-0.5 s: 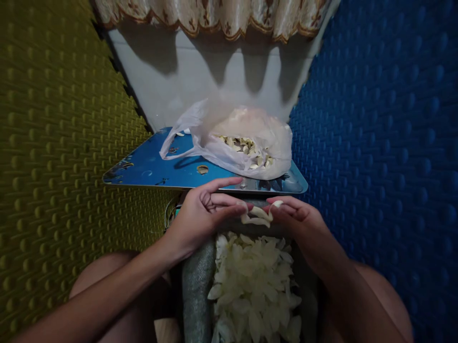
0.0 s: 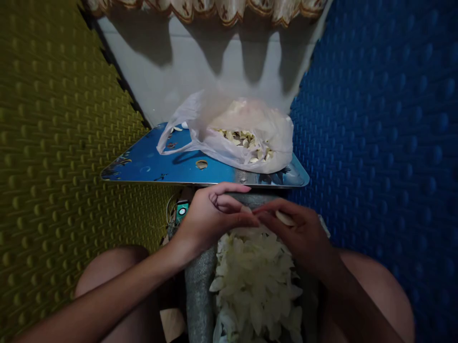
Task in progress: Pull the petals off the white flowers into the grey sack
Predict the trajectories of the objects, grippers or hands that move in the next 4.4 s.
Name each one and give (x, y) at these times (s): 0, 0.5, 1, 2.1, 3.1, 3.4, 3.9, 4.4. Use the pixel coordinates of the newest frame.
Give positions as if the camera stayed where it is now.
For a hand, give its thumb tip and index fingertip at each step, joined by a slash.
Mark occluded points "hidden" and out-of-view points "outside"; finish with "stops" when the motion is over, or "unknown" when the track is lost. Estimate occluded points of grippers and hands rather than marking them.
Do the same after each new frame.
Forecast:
white flower: (283, 218) (307, 203) (277, 209) (272, 210) (315, 209) (310, 228) (289, 228) (284, 227)
left hand: (260, 213)/(249, 189) (253, 199)/(258, 214) (274, 225)/(267, 215) (248, 192)/(247, 195) (252, 200)/(245, 193) (264, 240)/(268, 237) (269, 211)/(265, 217) (282, 245)/(268, 224)
right hand: (261, 212)/(255, 210) (297, 186)/(280, 188) (264, 212)/(270, 199) (275, 202)/(279, 194) (281, 204)/(281, 211) (282, 237)/(279, 233) (278, 204)/(264, 194) (302, 190)/(279, 193)

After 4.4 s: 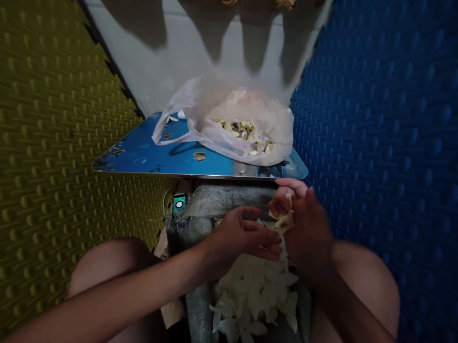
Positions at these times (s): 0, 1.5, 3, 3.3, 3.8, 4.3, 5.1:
white flower: (286, 217) (264, 225) (259, 205) (257, 206) (260, 205) (257, 202) (271, 225)
left hand: (283, 235)/(267, 215) (260, 216)/(256, 213) (244, 193)/(239, 195) (252, 195)/(248, 198) (258, 203)/(255, 209) (261, 211)/(260, 213) (266, 242)/(270, 225)
right hand: (304, 180)/(281, 184) (252, 207)/(260, 202) (263, 199)/(276, 194) (257, 205)/(276, 200) (262, 199)/(287, 203) (256, 200)/(280, 205) (283, 223)/(288, 228)

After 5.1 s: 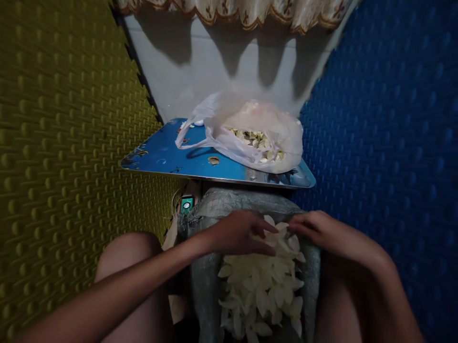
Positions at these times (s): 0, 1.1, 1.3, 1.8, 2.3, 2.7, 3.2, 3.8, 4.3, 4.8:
grey woven sack: (255, 269) (255, 269) (258, 255) (259, 267) (271, 259) (267, 259) (263, 248) stops
white flower: hidden hidden hidden (280, 207) (292, 210) (242, 205) (267, 209) (271, 214) (267, 214) (273, 201)
left hand: (276, 244)/(279, 229) (253, 138)/(253, 131) (251, 135)/(249, 132) (284, 208)/(279, 206) (291, 208)/(287, 217) (244, 197)/(242, 200) (250, 220)/(263, 212) (255, 225)/(263, 218) (264, 213)/(249, 231) (261, 200)/(248, 216)
right hand: (292, 229)/(296, 234) (294, 213)/(293, 222) (303, 231)/(294, 210) (294, 224)/(293, 218) (317, 187)/(318, 184) (335, 199)/(331, 191) (270, 202)/(269, 220) (270, 202)/(267, 207) (271, 217)/(261, 215) (288, 222)/(266, 190)

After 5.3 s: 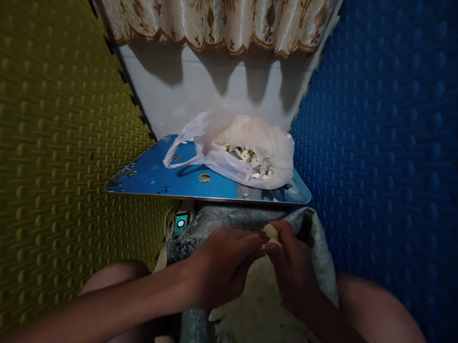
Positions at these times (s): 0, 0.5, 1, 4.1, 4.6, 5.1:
white flower: (270, 235) (267, 244) (267, 240) (272, 227) (297, 158) (253, 184)
left hand: (258, 255)/(255, 267) (264, 252)/(257, 263) (247, 246)/(247, 239) unknown
right hand: (267, 240)/(262, 240) (267, 235)/(268, 252) (288, 211)/(256, 229) (263, 207)/(257, 213) (297, 120)/(268, 138) (259, 168)/(251, 177)

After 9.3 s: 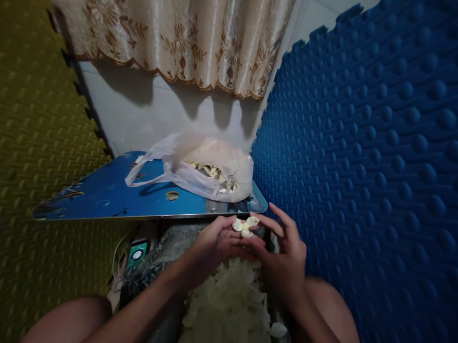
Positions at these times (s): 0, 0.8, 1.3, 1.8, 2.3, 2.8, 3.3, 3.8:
white flower: hidden hidden hidden hidden hidden (247, 266) (257, 261) (246, 260)
left hand: (238, 216)/(261, 233) (244, 230)/(244, 248) (237, 202)/(240, 225) (233, 248)/(233, 253) (239, 304)/(243, 296) (241, 264)/(250, 261) (246, 262)/(255, 243) (246, 284)/(243, 297)
right hand: (248, 238)/(270, 206) (243, 235)/(242, 244) (257, 221)/(244, 213) (270, 208)/(267, 206) (287, 218)/(286, 233) (257, 259)/(249, 265) (261, 252)/(250, 259) (241, 259)/(234, 276)

